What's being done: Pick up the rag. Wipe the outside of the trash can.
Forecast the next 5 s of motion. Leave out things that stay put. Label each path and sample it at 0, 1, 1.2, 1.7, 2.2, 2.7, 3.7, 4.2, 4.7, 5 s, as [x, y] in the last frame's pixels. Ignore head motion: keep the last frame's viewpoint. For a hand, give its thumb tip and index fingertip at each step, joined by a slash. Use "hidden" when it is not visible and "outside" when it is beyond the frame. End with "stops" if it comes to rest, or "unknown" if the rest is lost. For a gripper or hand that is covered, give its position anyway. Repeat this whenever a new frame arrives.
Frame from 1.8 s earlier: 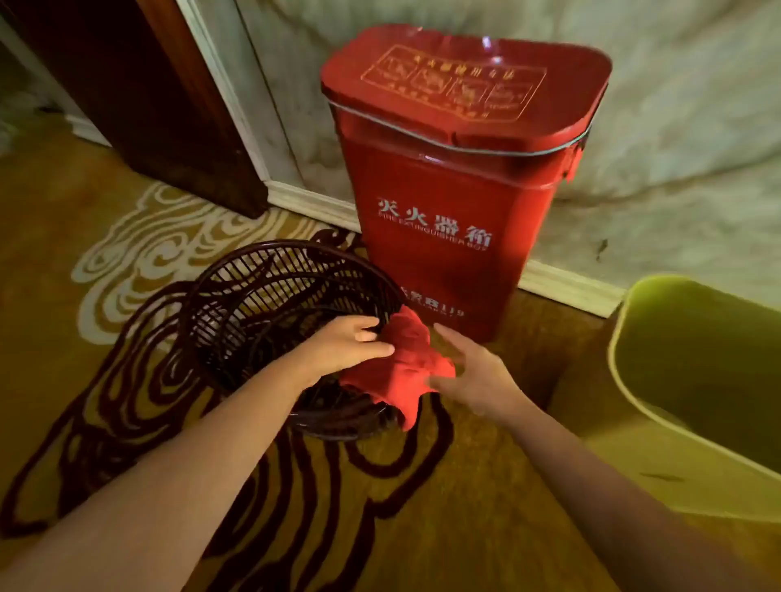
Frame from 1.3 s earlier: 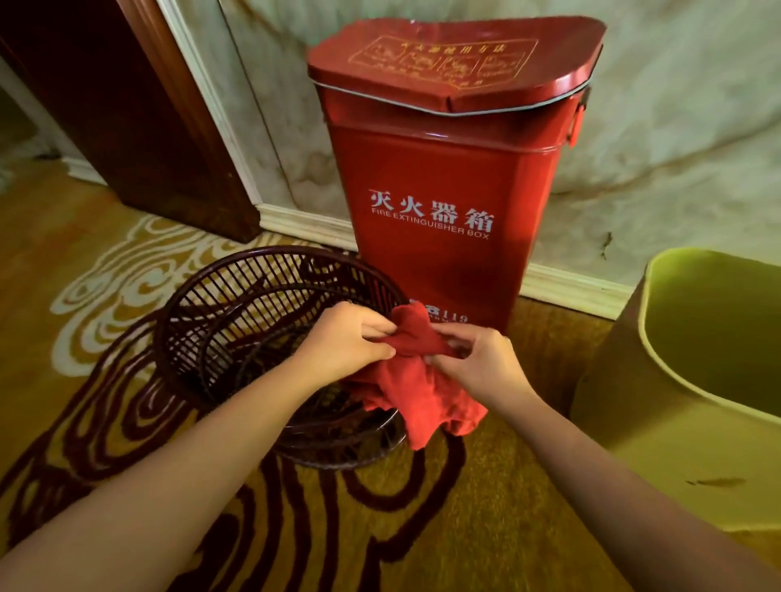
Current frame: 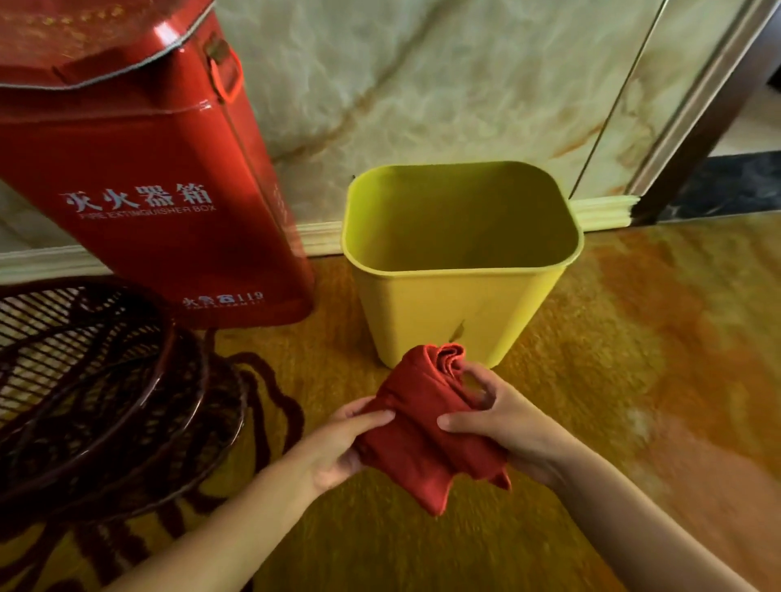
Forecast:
red rag: [430, 421] [516, 398] [558, 360] [451, 258] [439, 257] [453, 212] [512, 253] [525, 214] [534, 199] [540, 216]
yellow plastic trash can: [458, 269] [446, 262] [425, 258] [397, 290] [395, 289] [414, 286] [427, 262] [431, 258] [447, 256] [443, 254]
left hand: [397, 419]/[404, 400] [432, 258]/[416, 269] [418, 220]/[392, 225] [381, 207]/[357, 205] [320, 253]/[347, 190] [367, 244]/[403, 187] [476, 165]/[480, 164] [419, 171]/[419, 169] [454, 169]/[449, 168] [430, 178]/[407, 180]
right hand: [433, 424]/[436, 366] [531, 382]/[544, 354] [573, 347]/[587, 322] [438, 252]/[440, 227] [401, 277]/[440, 220] [411, 218]/[454, 177] [485, 261]/[523, 223] [494, 226]/[532, 180] [492, 187]/[535, 147] [519, 208]/[540, 173]

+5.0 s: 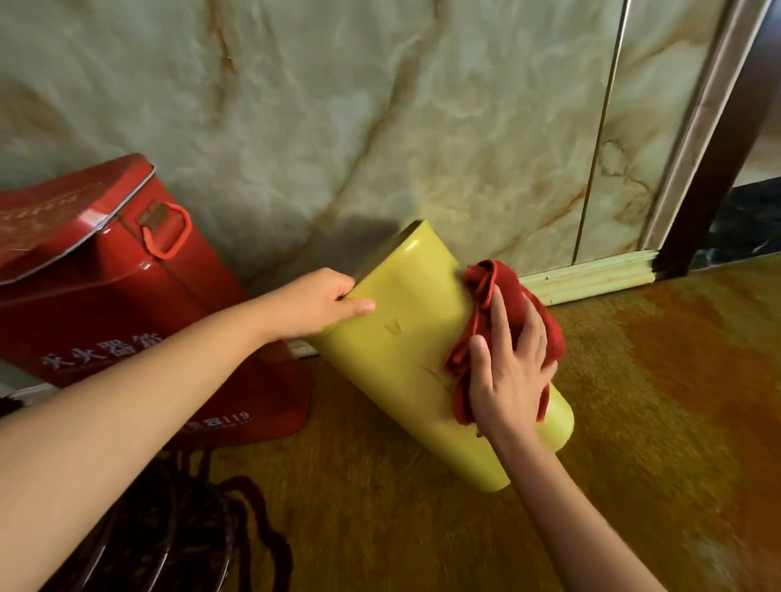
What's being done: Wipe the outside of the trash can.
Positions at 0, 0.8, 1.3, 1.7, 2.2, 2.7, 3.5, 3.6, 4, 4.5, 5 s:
red rag: [504, 334] [435, 308] [483, 303] [525, 320] [501, 337] [447, 304] [497, 340] [493, 337] [489, 332] [453, 346] [484, 376]
yellow plastic trash can: [433, 354] [448, 326] [453, 312] [436, 311] [425, 337] [421, 310] [425, 305] [425, 305] [411, 309] [392, 349] [369, 342]
left hand: [375, 304]/[344, 316] [370, 295]/[383, 264] [413, 280]/[423, 245] [347, 351]/[356, 347] [432, 299]/[421, 298] [393, 300]/[375, 310] [431, 292]/[433, 274] [435, 296]/[433, 274] [359, 362]/[361, 365] [377, 315]/[338, 314] [362, 276]/[367, 267]
right hand: [476, 329]/[498, 284] [389, 304]/[416, 251] [450, 293]/[476, 247] [509, 299]/[532, 271] [470, 328]/[531, 297] [416, 305]/[469, 275] [485, 331]/[517, 320] [477, 330]/[511, 315] [468, 316]/[504, 300] [429, 343]/[490, 303] [462, 364]/[508, 336]

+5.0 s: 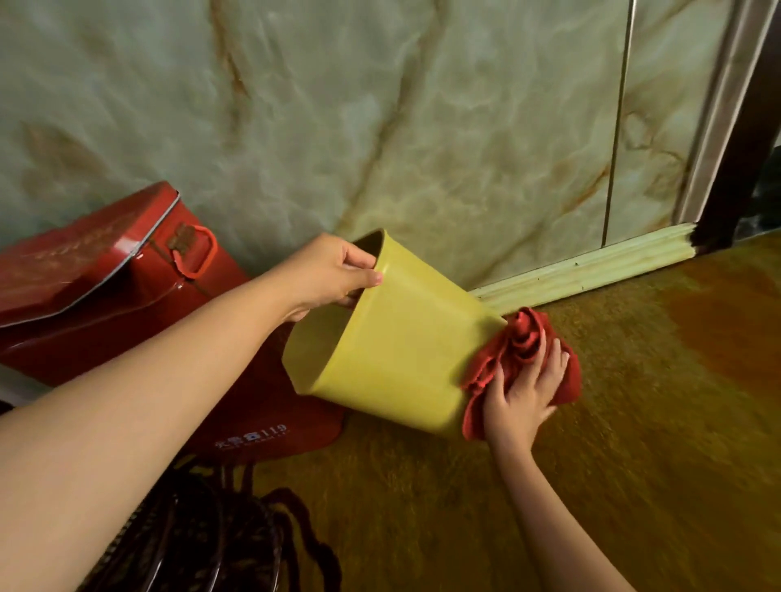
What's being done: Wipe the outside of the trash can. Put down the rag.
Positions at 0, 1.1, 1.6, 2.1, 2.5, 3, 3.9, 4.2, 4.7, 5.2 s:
red rag: [519, 367] [528, 378] [526, 415] [522, 476] [516, 486] [406, 515] outside [68, 589] [153, 570] [165, 568]
yellow plastic trash can: [397, 342] [408, 367] [381, 372] [372, 394] [370, 404] stops
left hand: [384, 275]/[388, 267] [370, 319]/[354, 319] [259, 402]/[252, 383] [235, 422]/[259, 407] [236, 445]/[263, 420] [212, 451]/[202, 383] outside outside [96, 562]/[97, 544] [128, 560]/[131, 549]
right hand: [493, 357]/[539, 324] [526, 377]/[532, 335] unknown

